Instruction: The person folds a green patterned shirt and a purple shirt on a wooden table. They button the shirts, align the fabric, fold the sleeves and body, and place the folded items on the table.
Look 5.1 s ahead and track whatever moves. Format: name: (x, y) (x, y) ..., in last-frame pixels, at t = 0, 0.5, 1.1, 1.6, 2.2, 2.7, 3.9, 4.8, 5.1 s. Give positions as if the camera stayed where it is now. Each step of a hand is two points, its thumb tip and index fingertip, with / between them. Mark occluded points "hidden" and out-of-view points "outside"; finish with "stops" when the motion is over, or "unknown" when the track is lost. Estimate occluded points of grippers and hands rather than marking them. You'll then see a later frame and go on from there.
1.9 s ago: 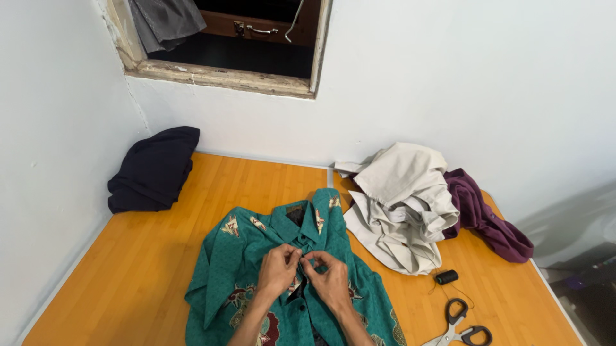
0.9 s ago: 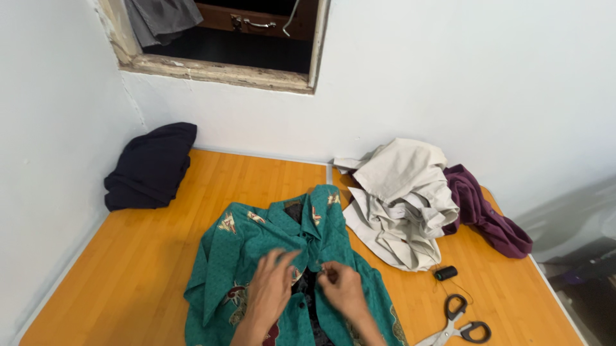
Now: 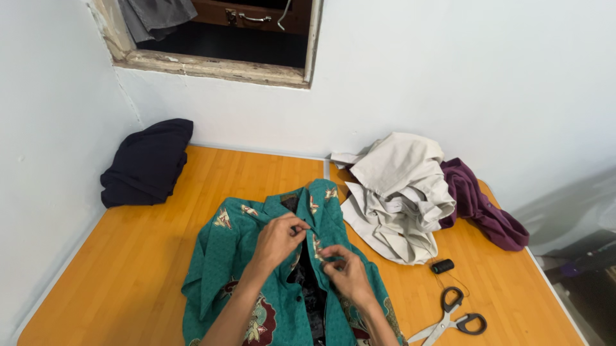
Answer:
green patterned shirt: (292, 277) (291, 278) (286, 278) (287, 277) (288, 276) (290, 277) (292, 278) (284, 266) (284, 265)
left hand: (305, 233)/(307, 230) (310, 233)/(310, 229) (303, 309)/(297, 306) (294, 264)/(294, 268) (295, 269)/(296, 272) (300, 266)/(299, 269) (301, 266)/(300, 267) (296, 263)/(293, 251) (294, 287)/(295, 281)
right hand: (327, 267)/(323, 256) (316, 254)/(320, 252) (322, 262)/(316, 265) (314, 267)/(308, 267) (316, 268)/(309, 269) (306, 276)/(308, 272) (310, 277)/(308, 270) (340, 270)/(341, 261) (341, 272)/(341, 267)

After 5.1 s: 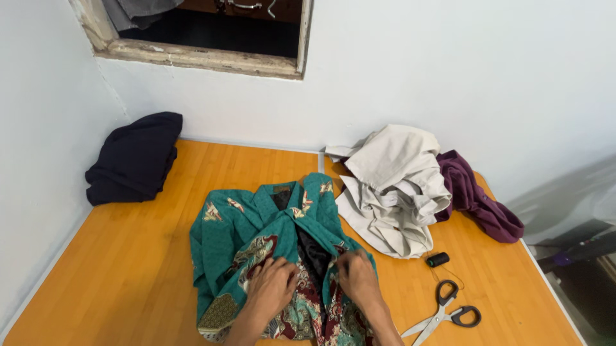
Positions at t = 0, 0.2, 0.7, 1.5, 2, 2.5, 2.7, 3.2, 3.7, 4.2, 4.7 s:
green patterned shirt: (283, 259) (285, 258) (287, 258) (288, 265) (285, 262) (285, 262) (287, 265) (283, 253) (276, 248) (272, 253) (273, 259)
left hand: (293, 280)/(294, 274) (315, 302)/(309, 294) (314, 295)/(310, 293) (317, 289)/(317, 287) (290, 238)/(276, 222) (310, 316)/(319, 319) (313, 316)/(314, 314) (298, 298)/(294, 244) (314, 310)/(306, 289) (293, 319)/(295, 316) (301, 319)/(296, 309)
right hand: (341, 265)/(340, 260) (317, 264)/(328, 249) (347, 241)/(342, 241) (353, 240)/(360, 220) (358, 238)/(357, 235) (366, 254)/(371, 270) (365, 251)/(361, 256) (363, 274)/(363, 243) (361, 279)/(354, 251) (335, 296)/(337, 288) (324, 320)/(327, 307)

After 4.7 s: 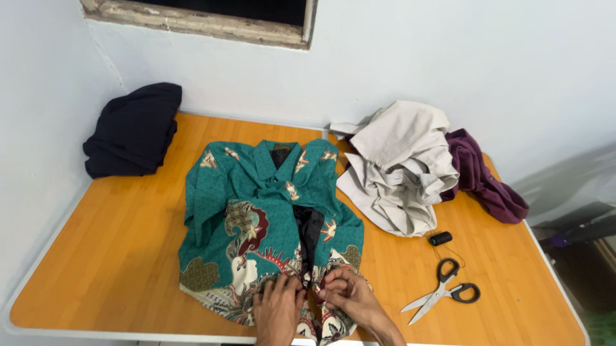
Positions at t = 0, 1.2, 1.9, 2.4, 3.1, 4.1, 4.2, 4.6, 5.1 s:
left hand: (300, 293)/(295, 284) (307, 290)/(305, 290) (305, 287)/(304, 290) (295, 294)/(300, 286) (314, 302)/(306, 294) (306, 299)/(307, 297) (308, 298)/(308, 297) (303, 290)/(304, 290) (292, 282)/(290, 281)
right hand: (323, 294)/(326, 282) (318, 295)/(319, 284) (324, 292)/(318, 285) (334, 296)/(330, 295) (326, 303)/(325, 301) (316, 303)/(315, 294) (315, 305)/(316, 295) (311, 297)/(310, 291) (336, 258)/(337, 257)

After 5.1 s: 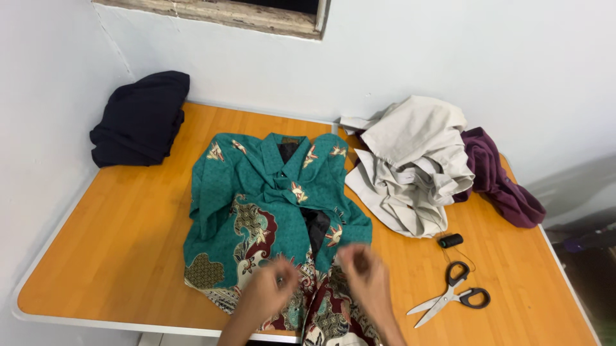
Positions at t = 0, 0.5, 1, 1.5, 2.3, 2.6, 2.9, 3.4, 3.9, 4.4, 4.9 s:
green patterned shirt: (279, 234) (275, 233) (276, 232) (270, 238) (288, 240) (296, 205) (291, 172) (262, 126) (288, 102) (316, 136) (311, 191)
left hand: (296, 278)/(295, 277) (274, 324)/(268, 252) (294, 311)/(302, 293) (295, 323)/(297, 323) (294, 171)/(295, 162) (311, 69)/(309, 57) (272, 11)/outside outside outside outside (261, 106)/(263, 96)
right hand: (342, 256)/(343, 255) (316, 276)/(309, 270) (314, 200)/(296, 181) (314, 192)/(319, 185) (338, 191)/(343, 186) (342, 163)/(350, 137) (432, 61)/(429, 60) (335, 89)/(347, 41) outside (480, 6)/(474, 16) (387, 122)/(392, 117)

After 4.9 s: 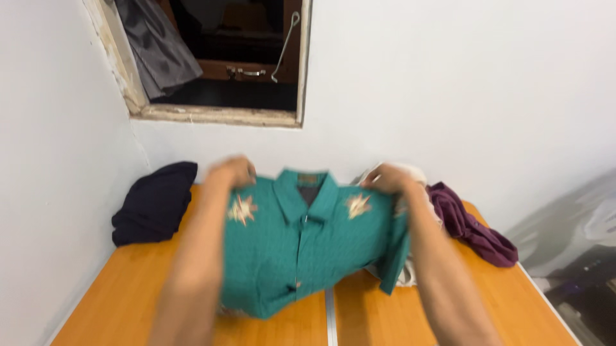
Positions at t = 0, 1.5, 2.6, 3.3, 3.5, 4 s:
green patterned shirt: (303, 252) (294, 269) (294, 271) (293, 272) (291, 268) (296, 275)
left hand: (255, 184)/(257, 176) (320, 307)/(307, 300) (309, 295)/(308, 290) (316, 299)/(317, 295) (292, 282)/(286, 281) (275, 246)/(269, 231)
right hand: (360, 186)/(364, 182) (325, 292)/(325, 281) (323, 297)/(320, 301) (327, 289)/(321, 292) (334, 269)/(332, 271) (337, 263)/(335, 248)

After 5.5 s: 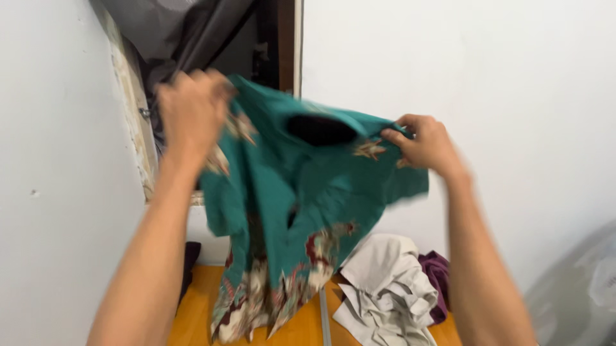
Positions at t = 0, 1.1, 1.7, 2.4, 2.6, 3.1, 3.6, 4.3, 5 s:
green patterned shirt: (292, 210) (287, 274) (275, 324) (275, 342) stops
left hand: (227, 91)/(226, 85) (225, 156)/(219, 149) (244, 265)/(238, 259) outside outside outside outside outside outside
right hand: (387, 134)/(395, 135) (362, 152)/(370, 153) (312, 265)/(312, 265) outside outside outside outside outside outside

